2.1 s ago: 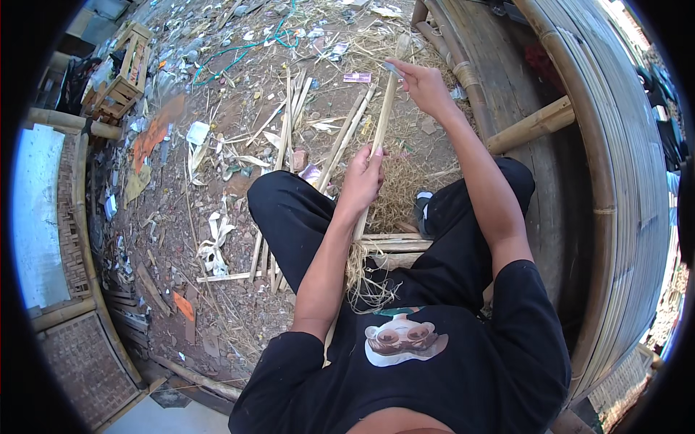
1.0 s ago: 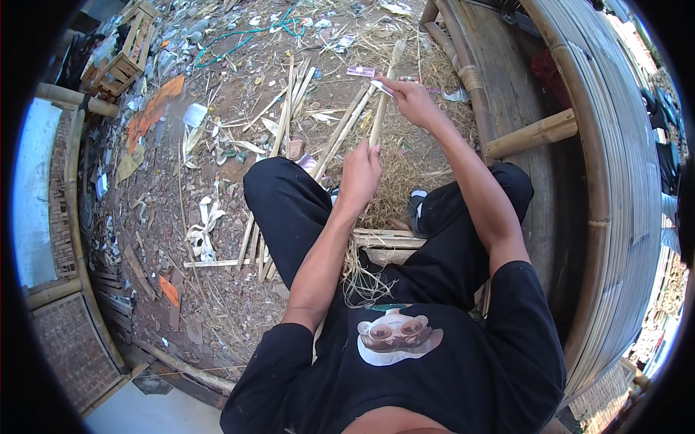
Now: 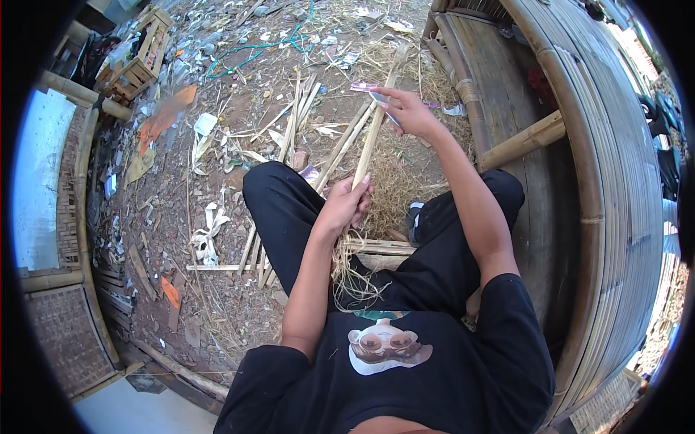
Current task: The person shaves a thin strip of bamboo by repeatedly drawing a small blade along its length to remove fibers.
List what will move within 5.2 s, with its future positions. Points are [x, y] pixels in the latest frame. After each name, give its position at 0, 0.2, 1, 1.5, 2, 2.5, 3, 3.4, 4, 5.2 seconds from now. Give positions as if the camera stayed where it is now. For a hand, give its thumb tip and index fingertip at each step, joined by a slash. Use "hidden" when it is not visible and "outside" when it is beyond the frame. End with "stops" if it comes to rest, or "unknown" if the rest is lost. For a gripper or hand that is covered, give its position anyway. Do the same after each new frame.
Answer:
small metal knife: [386, 110] [387, 107] [382, 104] [357, 151] [389, 95] [365, 135] [382, 114] [401, 92] [378, 121] [398, 97]
right hand: [380, 105]/[372, 90] [387, 108]/[381, 96] [385, 99]/[380, 91] [361, 147]/[354, 140] [391, 96]/[386, 87] [372, 130]/[365, 124] [385, 115]/[377, 106] [404, 92]/[399, 82] [382, 119]/[376, 109] [401, 95]/[398, 83]

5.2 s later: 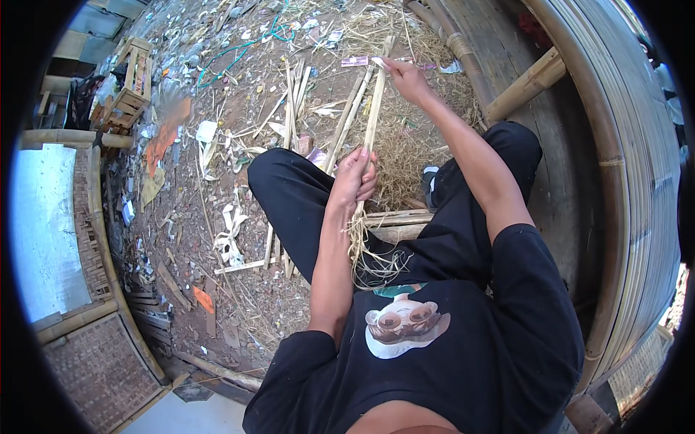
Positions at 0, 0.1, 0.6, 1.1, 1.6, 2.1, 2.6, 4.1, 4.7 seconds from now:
long pale bamboo strip with frayed fibers: [368, 142] [368, 142] [355, 140] [353, 127] [350, 114] [349, 116] [347, 117] [357, 133] [363, 137]
small metal knife: [383, 65] [383, 68] [373, 84] [392, 85] [365, 91] [368, 83] [364, 94] [365, 91] [378, 76]
left hand: [365, 147]/[375, 157] [364, 146]/[373, 157] [354, 141]/[364, 148] unknown
right hand: [386, 62]/[380, 52] [383, 69]/[376, 59] [375, 83]/[370, 78] [390, 76]/[400, 85] [370, 86]/[369, 82] [373, 91]/[363, 83] [369, 90]/[361, 83] [371, 92]/[360, 83] [376, 81]/[365, 70]

